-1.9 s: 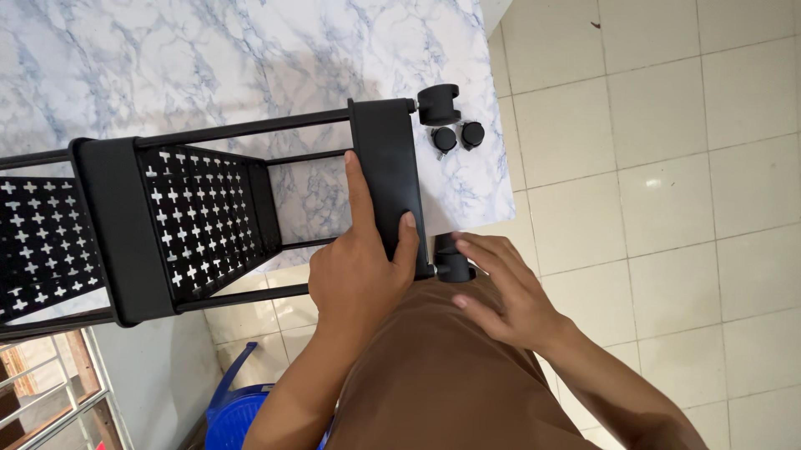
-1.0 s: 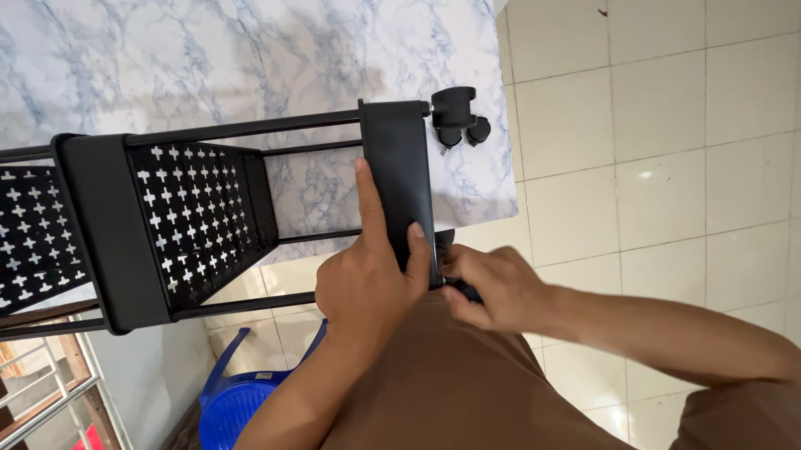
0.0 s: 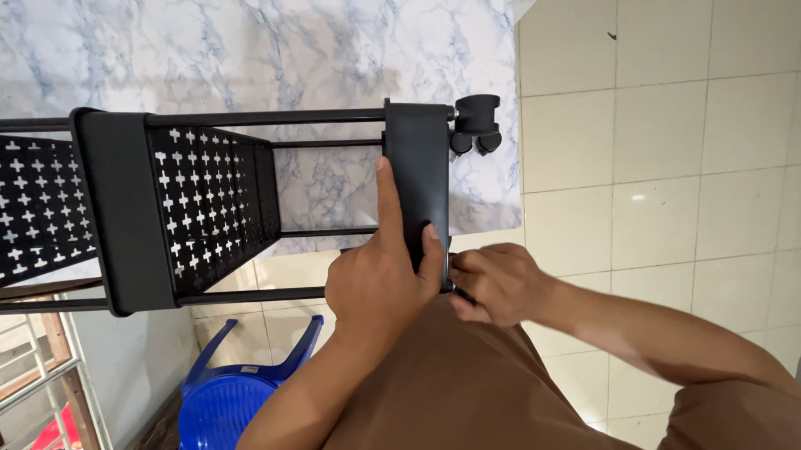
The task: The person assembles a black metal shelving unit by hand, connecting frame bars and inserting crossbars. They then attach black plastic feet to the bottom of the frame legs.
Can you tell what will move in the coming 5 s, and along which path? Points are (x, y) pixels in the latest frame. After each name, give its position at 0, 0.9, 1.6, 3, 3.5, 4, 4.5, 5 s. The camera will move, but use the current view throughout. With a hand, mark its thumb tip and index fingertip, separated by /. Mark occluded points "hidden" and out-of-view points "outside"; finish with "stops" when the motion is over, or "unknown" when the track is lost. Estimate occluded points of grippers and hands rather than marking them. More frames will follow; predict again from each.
right hand: (448, 293)/(461, 274) (451, 287)/(461, 276) (448, 292)/(460, 277) (452, 277)/(464, 287) (448, 290)/(459, 274) (449, 288)/(457, 277) (453, 283)/(460, 278) (448, 289)/(460, 275)

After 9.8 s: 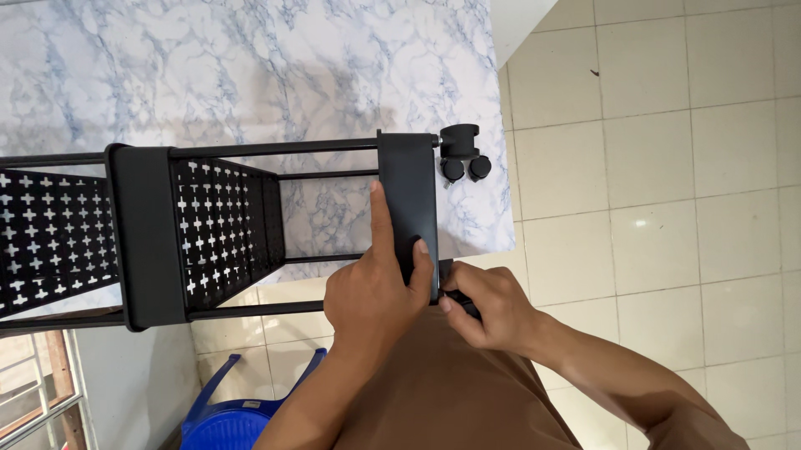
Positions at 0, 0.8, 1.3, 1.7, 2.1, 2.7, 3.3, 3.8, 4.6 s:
right hand: (444, 299)/(452, 294) (444, 295)/(455, 302) (442, 297)/(453, 298) (442, 302)/(444, 278) (444, 307)/(447, 285) (440, 302)/(444, 285) (439, 299)/(447, 293) (436, 298)/(446, 287) (435, 298)/(445, 286)

